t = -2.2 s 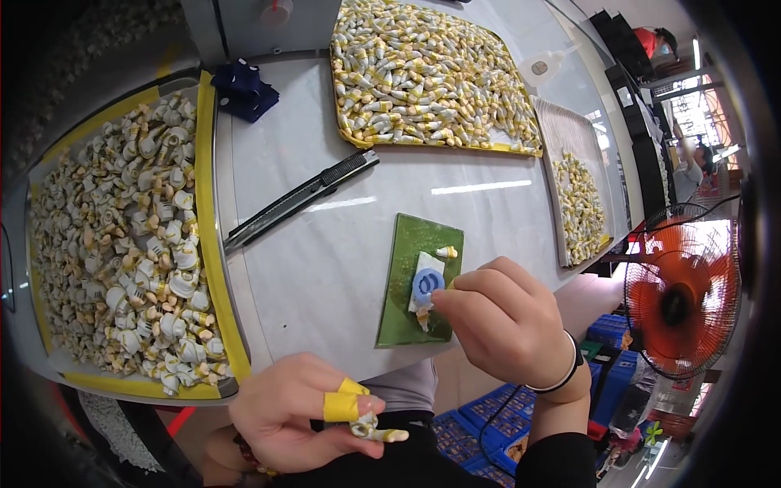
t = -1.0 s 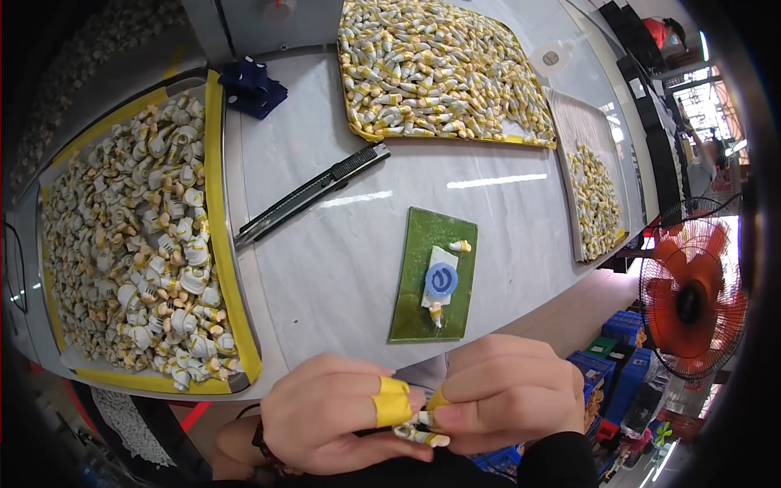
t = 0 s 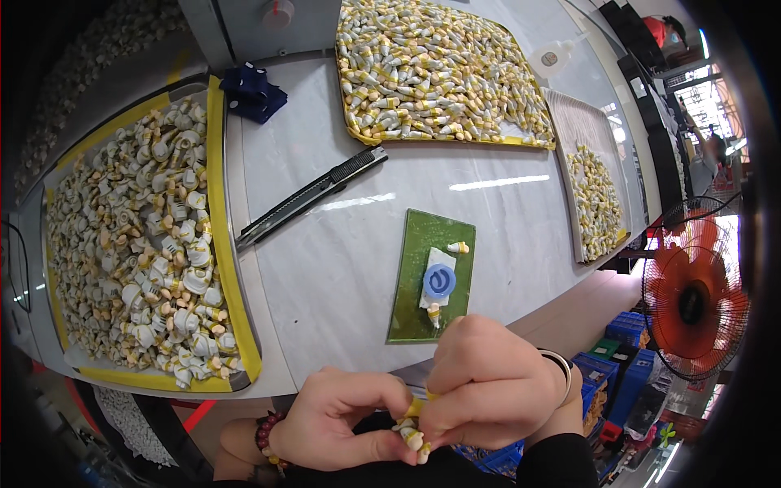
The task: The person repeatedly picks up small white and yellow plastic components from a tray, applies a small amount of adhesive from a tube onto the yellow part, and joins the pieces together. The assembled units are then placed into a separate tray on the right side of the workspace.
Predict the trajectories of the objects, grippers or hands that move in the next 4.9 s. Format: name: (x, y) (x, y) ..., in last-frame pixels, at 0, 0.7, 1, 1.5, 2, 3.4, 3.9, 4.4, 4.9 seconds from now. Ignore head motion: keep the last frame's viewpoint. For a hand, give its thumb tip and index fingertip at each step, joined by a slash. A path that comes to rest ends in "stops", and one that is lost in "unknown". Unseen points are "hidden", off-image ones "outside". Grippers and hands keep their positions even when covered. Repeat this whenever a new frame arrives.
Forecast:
left hand: (411, 451)/(413, 428) (210, 388)/(170, 349) (403, 396)/(403, 372) (408, 389)/(407, 358) (403, 388)/(404, 362) (397, 369)/(409, 346) (399, 370)/(409, 348) (401, 372)/(408, 354) (398, 371)/(404, 357)
right hand: (420, 443)/(423, 426) (504, 263)/(502, 248) (480, 258)/(484, 241) (479, 260)/(485, 243) (450, 336)/(455, 330) (452, 324)/(455, 313) (448, 332)/(450, 307) (451, 325)/(437, 301) (444, 322)/(437, 297)

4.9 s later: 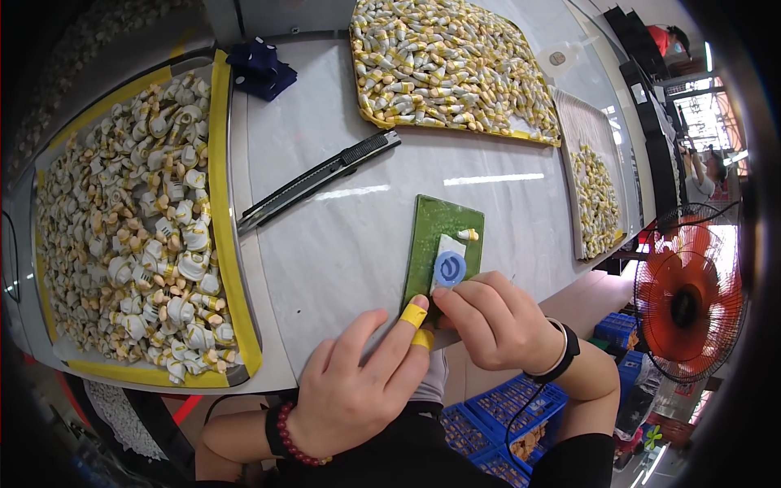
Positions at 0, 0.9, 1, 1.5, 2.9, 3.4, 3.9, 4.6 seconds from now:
small white and yellow figurine limb: hidden hidden (452, 316) (456, 327) (443, 427) hidden hidden hidden
left hand: (400, 364)/(408, 349) (403, 362)/(414, 342) (404, 362)/(414, 341) (412, 367)/(416, 341) (427, 429)/(419, 410) (430, 371)/(421, 363) stops
right hand: (449, 314)/(444, 288) (471, 327)/(456, 305) (474, 329)/(464, 313) (475, 342)/(474, 339) (462, 394)/(478, 396) (491, 243)/(488, 217) (488, 237)/(485, 226) (504, 240)/(502, 232)

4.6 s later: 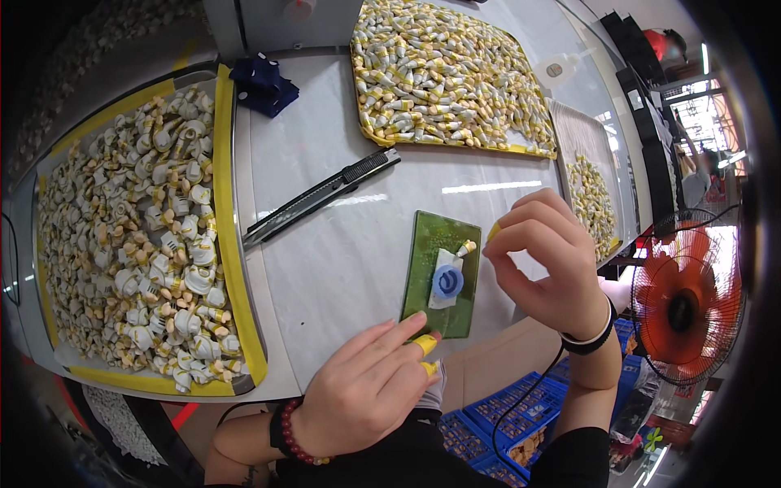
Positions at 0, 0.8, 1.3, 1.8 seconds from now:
right hand: (500, 252)/(498, 245) (488, 250)/(491, 241) (484, 253)/(489, 242) (483, 257)/(489, 247)

